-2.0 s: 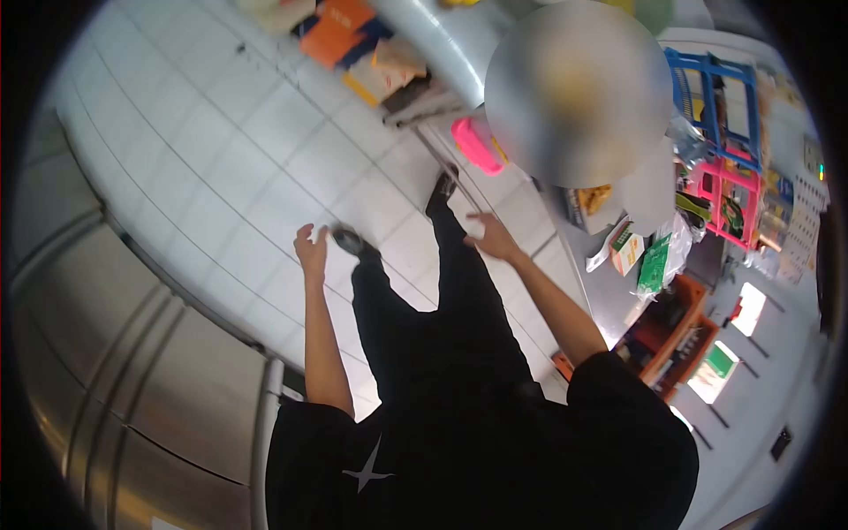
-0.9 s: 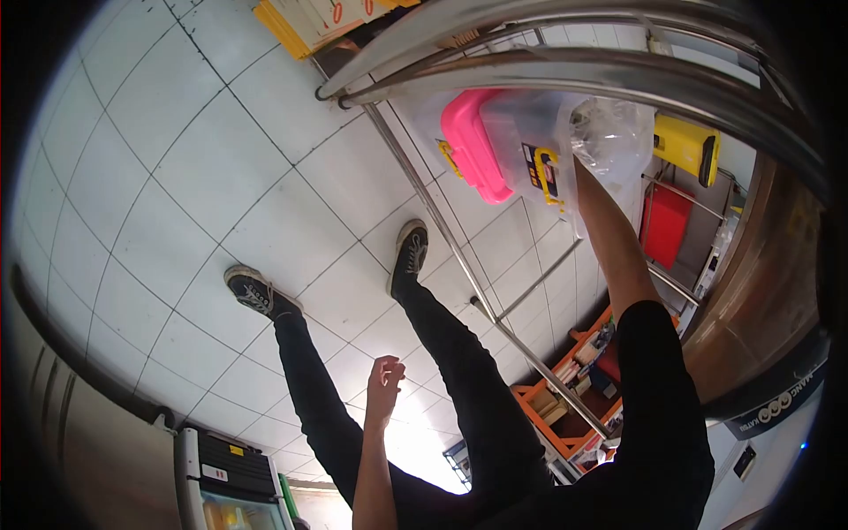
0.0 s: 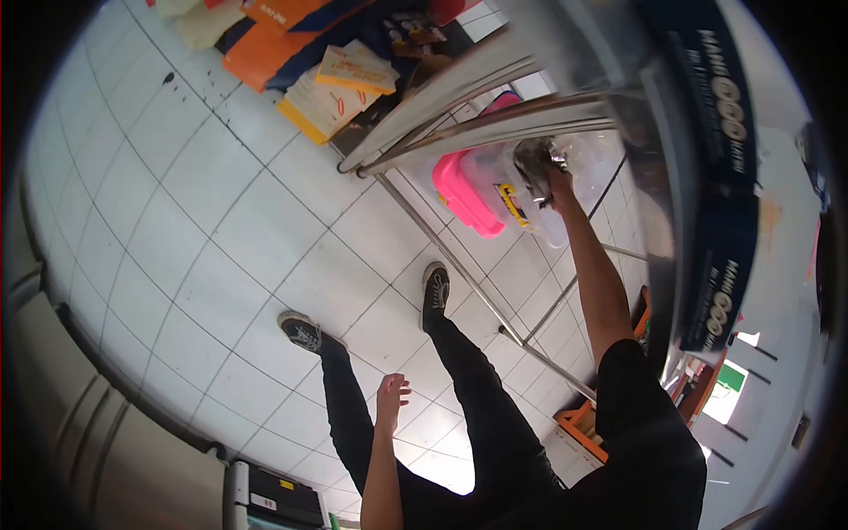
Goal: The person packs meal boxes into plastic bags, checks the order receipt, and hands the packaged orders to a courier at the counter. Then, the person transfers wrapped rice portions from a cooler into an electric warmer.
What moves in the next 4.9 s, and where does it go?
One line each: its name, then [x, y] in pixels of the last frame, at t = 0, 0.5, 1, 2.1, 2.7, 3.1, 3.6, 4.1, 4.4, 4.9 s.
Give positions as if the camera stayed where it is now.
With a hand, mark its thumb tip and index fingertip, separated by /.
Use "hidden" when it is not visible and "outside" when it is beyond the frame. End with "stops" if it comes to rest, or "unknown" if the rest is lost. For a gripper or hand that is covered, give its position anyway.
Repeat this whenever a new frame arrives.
bunch of green sauce sachets: [535, 167] [538, 221] [536, 314] [812, 186] [772, 115] [724, 85] [717, 102] [758, 118] [774, 126] [774, 126]
green sauce sachet: hidden hidden hidden hidden hidden hidden hidden hidden [786, 182] [739, 266]
orange Mang Katsu meal box: [716, 106] [716, 106] [716, 106] [716, 106] [716, 106] [716, 106] [716, 106] [716, 106] [716, 106] [727, 85]
left hand: [401, 378]/[403, 378] [365, 382]/[369, 381] [332, 421]/[335, 413] [773, 166]/[761, 141] unknown
right hand: [543, 165]/[539, 165] [593, 177]/[597, 172] [548, 313]/[555, 302] unknown

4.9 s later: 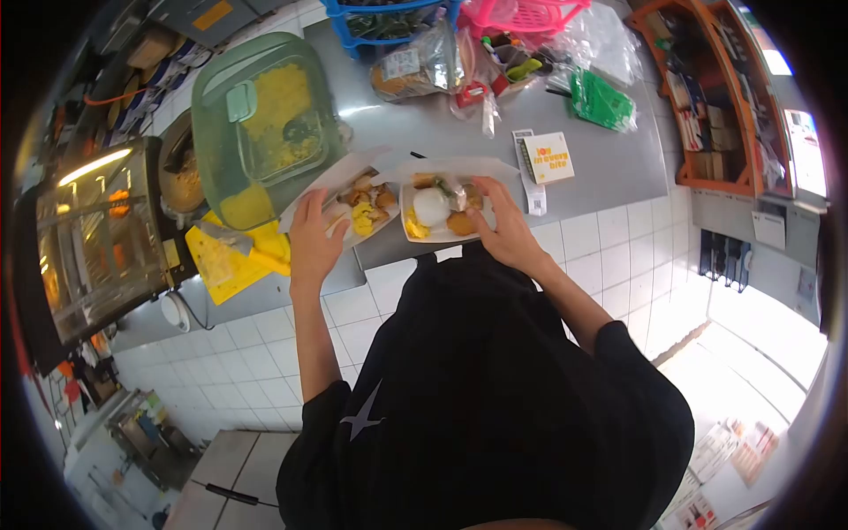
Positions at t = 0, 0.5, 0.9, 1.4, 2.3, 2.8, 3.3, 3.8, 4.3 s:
orange Mang Katsu meal box: [443, 209] [443, 209] [443, 209] [443, 209] [468, 201] [465, 202] [464, 202] [457, 205] [451, 210]
left hand: [336, 213]/[328, 197] [434, 200]/[491, 198] [401, 289]/[407, 298] [419, 241]/[406, 240] [414, 206]/[397, 194] [417, 190]/[422, 185] [411, 228]/[411, 208] [437, 217]/[412, 218] [428, 235]/[418, 225]
right hand: [481, 206]/[478, 181] [615, 195]/[560, 188] [588, 271]/[581, 276] [556, 213]/[552, 191] [530, 151]/[527, 129] [473, 150]/[471, 160] [497, 154]/[475, 149] [480, 189]/[494, 161] [473, 206]/[475, 184]

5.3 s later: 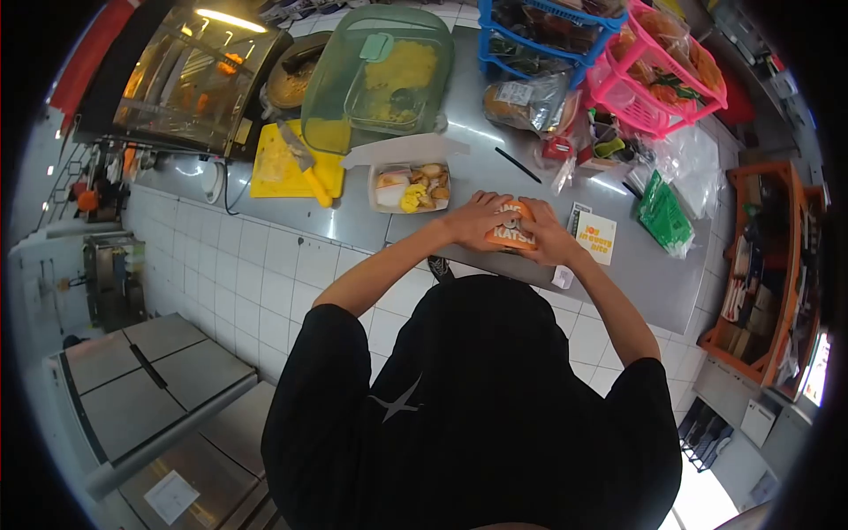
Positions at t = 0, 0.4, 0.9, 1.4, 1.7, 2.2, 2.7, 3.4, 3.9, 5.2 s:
orange Mang Katsu meal box: [409, 187] [409, 187] [408, 189] [413, 184] [412, 184] [414, 186] [414, 187] [413, 192] [406, 195] [497, 232]
left hand: [500, 250]/[516, 216] [495, 260]/[513, 233] [365, 170]/[365, 160] [376, 154]/[383, 149] [365, 190]/[373, 182] [383, 190]/[362, 187] [369, 196]/[373, 196] [396, 228]/[400, 180] [394, 222]/[401, 186] [676, 197]/[675, 191]
right hand: [521, 252]/[521, 231] [511, 257]/[509, 232] [433, 155]/[442, 140] [424, 151]/[420, 146] [457, 172]/[446, 171] [421, 191]/[452, 170] [422, 186]/[445, 181] [415, 221]/[408, 190] [406, 217]/[395, 190] [670, 182]/[673, 179]

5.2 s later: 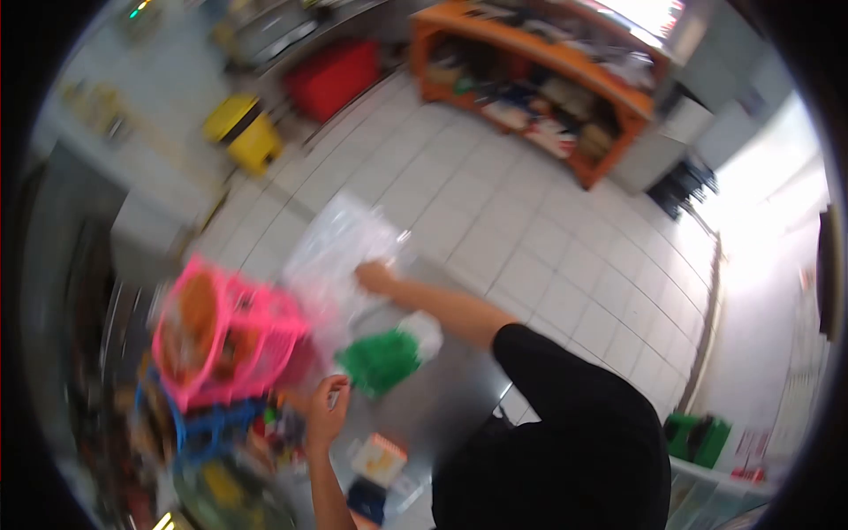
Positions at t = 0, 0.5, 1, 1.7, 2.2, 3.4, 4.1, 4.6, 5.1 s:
clear plastic bag: [351, 258] [351, 255] [391, 286] [534, 444] [541, 523] outside outside outside outside
left hand: [347, 391]/[343, 381] [368, 298]/[346, 261] [357, 304]/[363, 276] [527, 478]/[510, 439] outside/[515, 519] outside outside outside outside
right hand: [366, 292]/[365, 282] [354, 273]/[354, 270] [408, 232]/[402, 242] [534, 421]/[534, 435] [543, 501]/[529, 511] outside outside outside outside

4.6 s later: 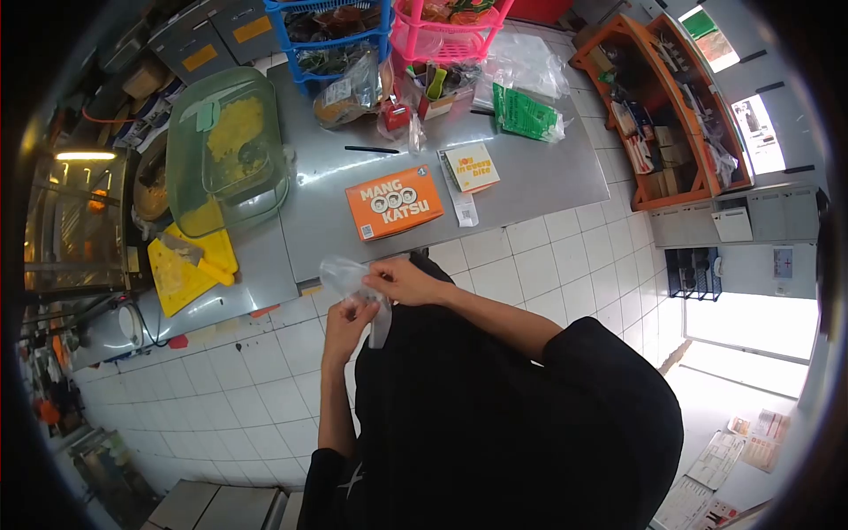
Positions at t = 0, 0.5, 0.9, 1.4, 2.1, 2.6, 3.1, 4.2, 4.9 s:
orange Mang Katsu meal box: [402, 210] [402, 210] [402, 210] [402, 210] [402, 210] [402, 210] [402, 210] [402, 210] [296, 135]
orange Mang Katsu meal box: [394, 203] [394, 203] [394, 203] [394, 203] [394, 203] [348, 167] [287, 266] [266, 249] [266, 249]
clear plastic bag: [358, 291] [358, 308] [405, 302] [411, 306] [319, 282] [318, 251] [287, 281] [270, 248] [261, 246]
left hand: [371, 303]/[365, 315] [327, 330]/[325, 334] [375, 322]/[373, 333] [388, 347]/[362, 338] [242, 275]/[241, 270] [235, 242]/[239, 245] [214, 288]/[217, 291] [200, 287]/[178, 271] [192, 270]/[161, 239]
right hand: [365, 281]/[379, 288] [404, 282]/[403, 273] [457, 268]/[457, 267] [474, 235]/[482, 226] [402, 223]/[367, 196] [361, 203]/[320, 150] [302, 286]/[259, 273] [328, 220]/[303, 194] [269, 186]/[225, 124]

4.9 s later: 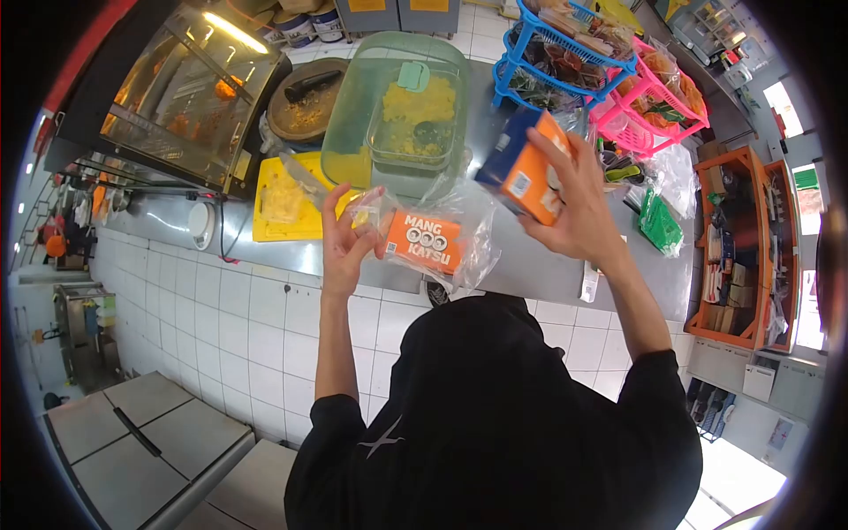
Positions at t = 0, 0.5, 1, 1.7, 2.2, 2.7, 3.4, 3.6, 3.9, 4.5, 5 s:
orange Mang Katsu meal box: [527, 166] [433, 253] [415, 234] [466, 236] [466, 236] [466, 236] [466, 236] [466, 236] [466, 236] hidden hidden
clear plastic bag: [427, 238] [421, 258] [418, 234] [527, 217] [509, 234] [514, 230] [529, 215] stops
small white and green food box: [613, 252] [613, 252] [613, 252] [610, 248] [622, 197] [517, 216] [538, 214] stops
clear plastic spoon: hidden hidden hidden hidden hidden hidden hidden hidden hidden [681, 251] [693, 264]
left hand: [374, 238]/[345, 183] [354, 246]/[334, 213] [362, 218]/[351, 179] [512, 213]/[498, 187] [505, 227]/[494, 198] [492, 239]/[475, 206] [631, 274]/[635, 268] [666, 260]/[669, 256] [690, 255]/[691, 248] [678, 257]/[678, 244] [670, 259]/[675, 252]
right hand: [527, 218]/[532, 140] [436, 291]/[401, 235] [421, 261]/[413, 213] [607, 249]/[632, 224] [642, 219]/[646, 158] [520, 242]/[535, 194] [649, 261]/[652, 250] [683, 250]/[685, 246] [683, 251]/[683, 253] [686, 252]/[682, 255] [703, 274]/[699, 274]

